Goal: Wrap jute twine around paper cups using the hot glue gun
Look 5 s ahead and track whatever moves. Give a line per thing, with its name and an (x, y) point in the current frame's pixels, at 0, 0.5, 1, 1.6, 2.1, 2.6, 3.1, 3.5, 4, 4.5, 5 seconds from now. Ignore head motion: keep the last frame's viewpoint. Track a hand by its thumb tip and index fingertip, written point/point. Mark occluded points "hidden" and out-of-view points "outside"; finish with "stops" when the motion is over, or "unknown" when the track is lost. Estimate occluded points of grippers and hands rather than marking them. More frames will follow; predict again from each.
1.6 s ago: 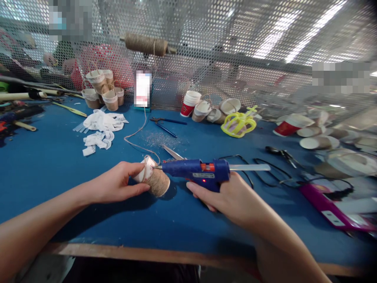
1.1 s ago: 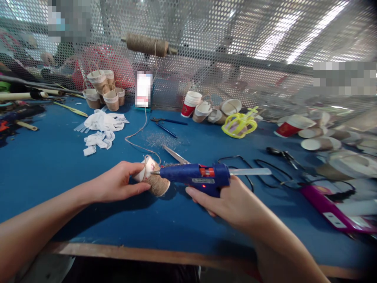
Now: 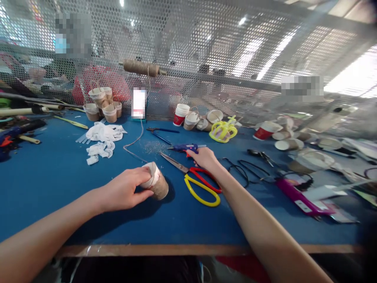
twine-wrapped paper cup: (156, 182) (158, 196) (158, 198) (151, 190) (154, 194) (156, 200) (159, 201) (162, 200) (160, 195) (163, 201) (159, 190)
strand of jute twine: (125, 149) (127, 150) (130, 152) (142, 152) (142, 152) (143, 151) (145, 151) (144, 152) (145, 151) (146, 151) (139, 152)
left hand: (152, 191)/(144, 193) (151, 200)/(155, 198) (154, 198)/(154, 196) (151, 192)/(150, 189) (152, 194)/(155, 190) (150, 201)/(152, 194) (149, 202)/(156, 195) (158, 201)/(158, 197) (156, 195)/(152, 194) (159, 197)/(155, 196) (155, 184)/(151, 188)
right hand: (187, 150)/(190, 157) (159, 171)/(155, 176) (168, 166)/(168, 174) (166, 177)/(171, 184) (165, 175)/(169, 183) (163, 178)/(158, 172) (167, 180)/(164, 179) (162, 185)/(161, 185) (164, 175)/(164, 173) (158, 181)/(168, 187) (175, 158)/(171, 163)

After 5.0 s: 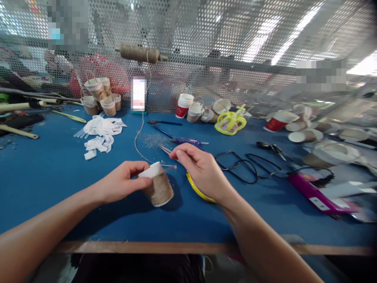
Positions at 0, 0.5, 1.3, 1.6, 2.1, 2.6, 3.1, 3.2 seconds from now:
twine-wrapped paper cup: (157, 186) (152, 169) (151, 168) (151, 167) (168, 205) (176, 227) (165, 181) (165, 180)
left hand: (153, 180)/(149, 184) (149, 167)/(147, 169) (148, 164)/(146, 167) (148, 164)/(147, 166) (161, 199)/(156, 202) (167, 219)/(160, 221) (157, 179)/(156, 183) (158, 179)/(156, 183)
right hand: (176, 152)/(171, 157) (167, 156)/(169, 163) (164, 164)/(166, 168) (165, 163)/(165, 164) (155, 165)/(153, 168) (161, 163)/(167, 180) (198, 152)/(201, 152) (198, 153)/(201, 152)

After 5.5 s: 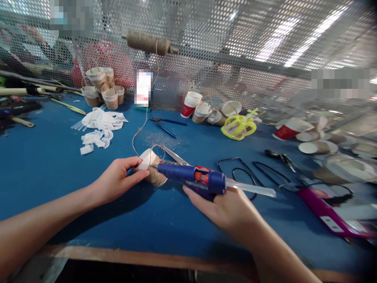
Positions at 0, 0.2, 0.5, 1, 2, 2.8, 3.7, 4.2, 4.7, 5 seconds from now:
blue hot glue gun: (196, 178) (196, 177) (198, 176) (200, 174) (197, 177) (201, 169) (202, 171) (195, 181) (200, 168) (198, 166)

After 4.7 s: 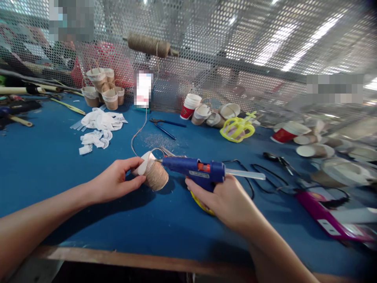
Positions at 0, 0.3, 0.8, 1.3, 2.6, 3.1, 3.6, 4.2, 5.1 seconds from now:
twine-wrapped paper cup: (153, 172) (154, 172) (149, 167) (144, 161) (157, 184) (158, 184) (160, 186) (158, 184) (162, 181)
blue hot glue gun: (199, 170) (197, 168) (198, 164) (206, 146) (202, 151) stops
strand of jute twine: (132, 142) (132, 142) (132, 142) (132, 142) (136, 141) (139, 142) (136, 142) (138, 142) (140, 144)
left hand: (144, 177)/(148, 177) (144, 176)/(148, 174) (142, 167)/(144, 167) (137, 161)/(137, 159) (149, 181)/(152, 179) (149, 183)/(147, 182) (148, 185)/(149, 184) (161, 192)/(162, 188) (166, 190)/(165, 182)
right hand: (187, 180)/(197, 187) (187, 179)/(198, 189) (191, 177)/(199, 182) (200, 151)/(203, 156) (175, 159)/(174, 164) (172, 161)/(173, 166) (170, 160)/(169, 170) (165, 171)/(165, 172) (167, 168)/(167, 170)

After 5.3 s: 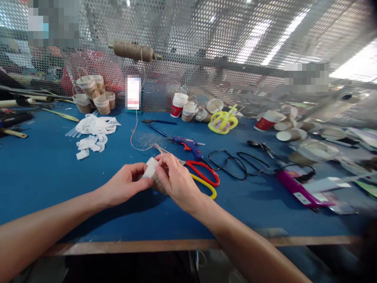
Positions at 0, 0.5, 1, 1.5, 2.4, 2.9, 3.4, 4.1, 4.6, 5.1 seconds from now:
twine-wrapped paper cup: (154, 175) (157, 174) (157, 168) (159, 175) (156, 170) (154, 169) (153, 169) (152, 169) (154, 170) (156, 170)
blue hot glue gun: (190, 145) (190, 145) (189, 143) (181, 137) (196, 141) (193, 166) (191, 171) (189, 175) (193, 171) (197, 167)
left hand: (156, 181)/(154, 181) (152, 176)/(150, 180) (148, 173)/(151, 174) (151, 176)/(151, 181) (150, 170)/(150, 173) (149, 169)/(150, 173) (149, 170)/(152, 173) (148, 174)/(152, 173) (148, 175)/(156, 165) (148, 176)/(154, 165)
right hand: (158, 166)/(158, 169) (165, 155)/(165, 157) (191, 150)/(193, 151) (168, 147)/(165, 148) (181, 150)/(180, 151) (182, 173)/(178, 176) (181, 178)/(177, 181) (182, 180)/(180, 183) (183, 177)/(181, 180) (184, 177)/(186, 181)

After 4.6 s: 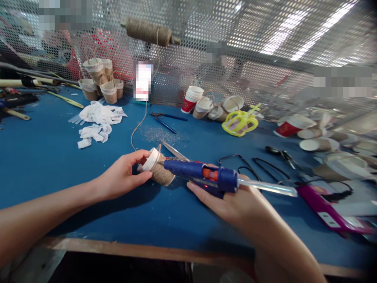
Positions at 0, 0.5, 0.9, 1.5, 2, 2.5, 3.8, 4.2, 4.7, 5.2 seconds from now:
blue hot glue gun: (205, 175) (210, 171) (212, 170) (211, 164) (212, 169) hidden (209, 172) (209, 163) (213, 144) (206, 141)
left hand: (152, 173)/(161, 163) (152, 174)/(159, 163) (151, 175)/(159, 159) (150, 176)/(157, 157) stops
right hand: (192, 181)/(189, 184) (194, 181)/(195, 185) (195, 179)/(194, 182) (194, 173)/(205, 185) (195, 178)/(196, 183) unknown

